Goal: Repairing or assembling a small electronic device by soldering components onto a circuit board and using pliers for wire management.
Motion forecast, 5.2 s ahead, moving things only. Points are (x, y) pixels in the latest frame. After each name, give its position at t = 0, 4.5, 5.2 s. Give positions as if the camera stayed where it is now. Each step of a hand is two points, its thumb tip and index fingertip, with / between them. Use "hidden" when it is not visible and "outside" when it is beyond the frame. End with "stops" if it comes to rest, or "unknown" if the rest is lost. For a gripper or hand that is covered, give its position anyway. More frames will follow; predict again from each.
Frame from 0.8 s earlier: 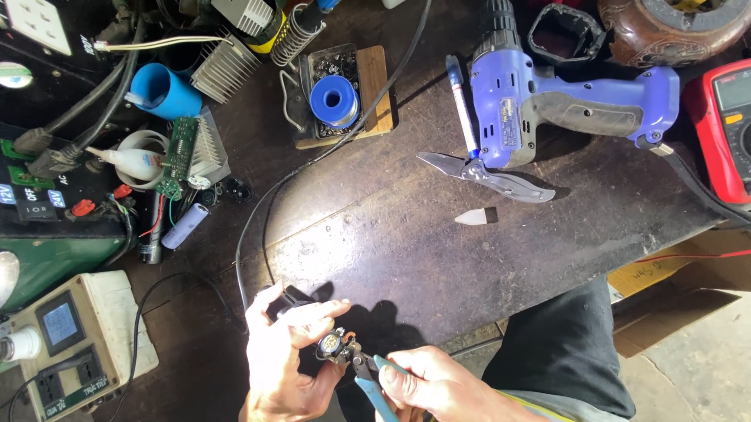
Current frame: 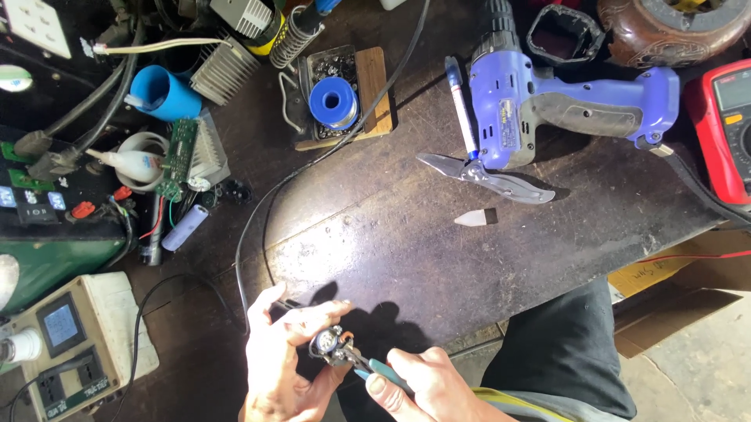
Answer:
blue-handled flush cutters: (371, 369) hidden (427, 273)
battery pack with green circuit board: (329, 342) hidden (341, 301)
black plastic battery housing: (289, 309) hidden (272, 298)
right hand: (369, 377)/(406, 392) outside unknown

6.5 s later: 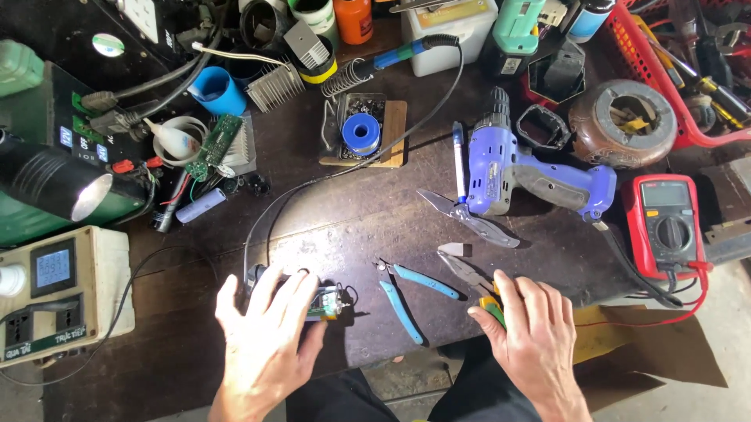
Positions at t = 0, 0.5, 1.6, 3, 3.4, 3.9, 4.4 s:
green and yellow pliers: (483, 293) (408, 399) (400, 371) (393, 369) (400, 372) (517, 289) (507, 280)
battery pack with green circuit board: (322, 304) (326, 321) (327, 321) (329, 318) (329, 317) (318, 311) (318, 311)
black plastic battery housing: (261, 285) (252, 316) (252, 315) (257, 306) stops
left hand: (322, 324)/(314, 279) (337, 330)/(318, 312) (330, 328)/(319, 308) (335, 329)/(322, 302) (335, 330)/(321, 299) (274, 351)/(235, 336) (284, 345)/(255, 296)
right hand: (471, 312)/(499, 275) (399, 415)/(403, 415) (388, 377)/(408, 404) (383, 378)/(402, 401) (393, 386)/(395, 397) (502, 305)/(535, 309) (360, 335)/(370, 285)

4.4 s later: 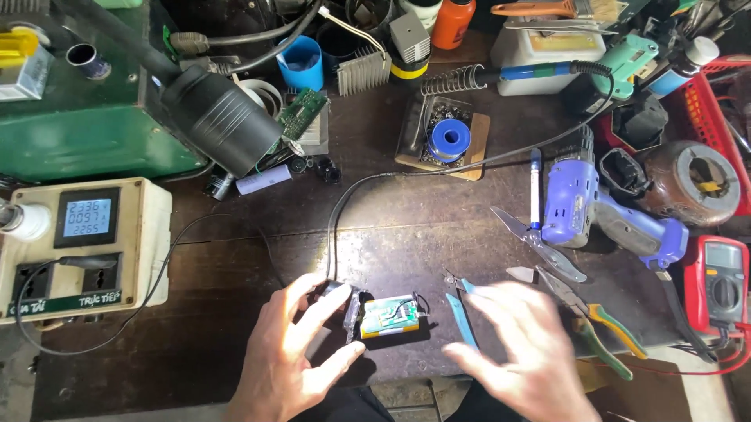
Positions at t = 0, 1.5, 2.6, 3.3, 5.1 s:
battery pack with green circuit board: (390, 315) (395, 334) (410, 334) (387, 344) (382, 339)
black plastic battery housing: (338, 302) (351, 297) (363, 296) (383, 284) (383, 284)
left hand: (359, 347)/(341, 290) (344, 341)/(337, 293) (356, 321)/(352, 299) (337, 309)/(317, 281) (398, 381)/(362, 317)
right hand: (448, 349)/(472, 299) (396, 359)/(406, 320) (416, 357)/(411, 327) (408, 371)/(433, 333) (527, 53)/(524, 111)

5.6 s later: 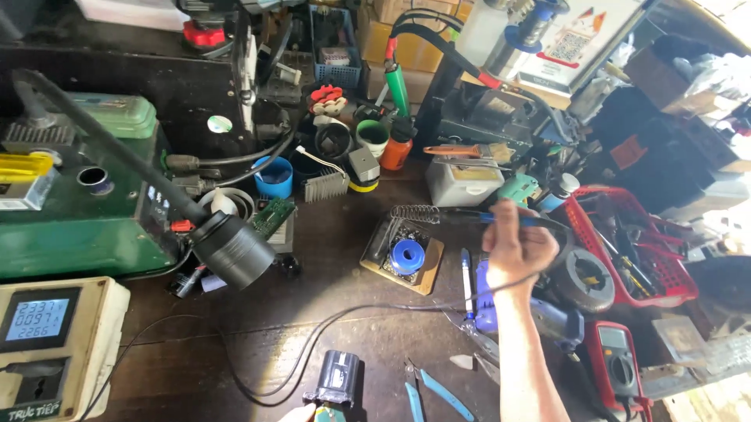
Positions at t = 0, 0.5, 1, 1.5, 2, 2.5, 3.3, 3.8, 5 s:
soldering iron with blue and green handle: (483, 217) (534, 377) outside outside outside outside outside outside outside
right hand: (509, 204)/(486, 226) (541, 382)/(571, 391) outside outside outside outside outside outside outside

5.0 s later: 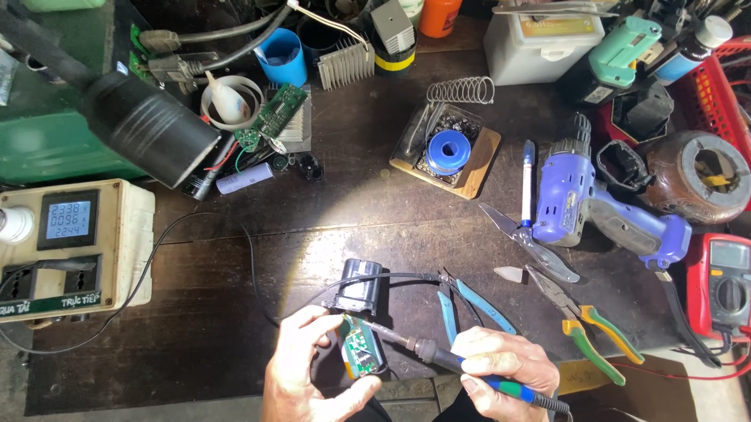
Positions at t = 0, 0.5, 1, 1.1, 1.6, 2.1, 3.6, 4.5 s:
soldering iron with blue and green handle: (449, 361) (454, 362) (450, 369) (450, 367) (461, 367) (477, 360) (619, 151) (529, 64)
battery pack with green circuit board: (361, 348) (360, 346) (352, 348) (351, 347) (355, 344) (379, 334) (359, 311) (373, 339)
left hand: (373, 379)/(338, 321) (373, 379)/(350, 334) (372, 379)/(354, 397) (372, 375)/(359, 380) (353, 364)/(348, 354) (362, 371)/(367, 354) (319, 310)/(328, 299) (394, 371)/(340, 328)
right hand: (463, 380)/(466, 363) (474, 381)/(474, 364) (475, 390)/(475, 373) (474, 390)/(475, 372) (489, 384)/(488, 372) (513, 376)/(510, 367) (638, 129)/(616, 141) (528, 67)/(520, 93)

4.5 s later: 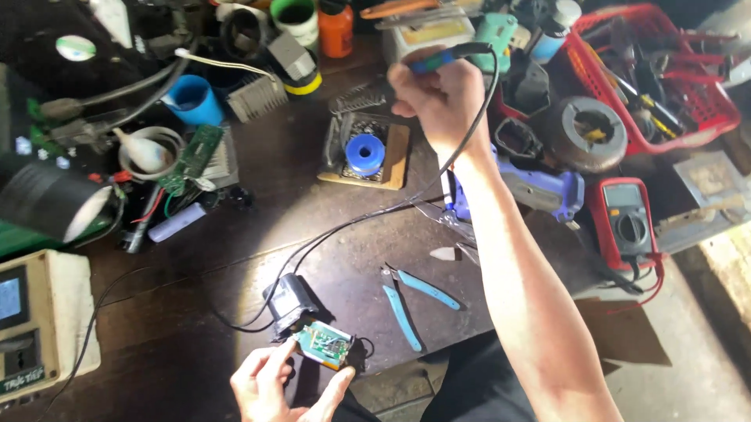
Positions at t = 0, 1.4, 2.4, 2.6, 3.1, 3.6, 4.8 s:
soldering iron with blue and green handle: (411, 68) (376, 84) (376, 84) (376, 84) (376, 84) (376, 84) hidden
battery pack with green circuit board: (325, 345) (344, 334) (357, 331) (359, 334) (299, 362) (306, 359) (314, 348)
left hand: (351, 370)/(291, 341) (346, 356)/(337, 320) (353, 351)/(372, 319) (357, 351)/(364, 326) (321, 365)/(292, 375) (326, 362)/(305, 372) (318, 372)/(312, 345)
right hand: (387, 73)/(394, 95) (391, 359)/(380, 343) (412, 369)/(413, 351) (415, 369)/(414, 352) (408, 371)/(408, 359) (360, 381)/(363, 347) (350, 361)/(338, 348)

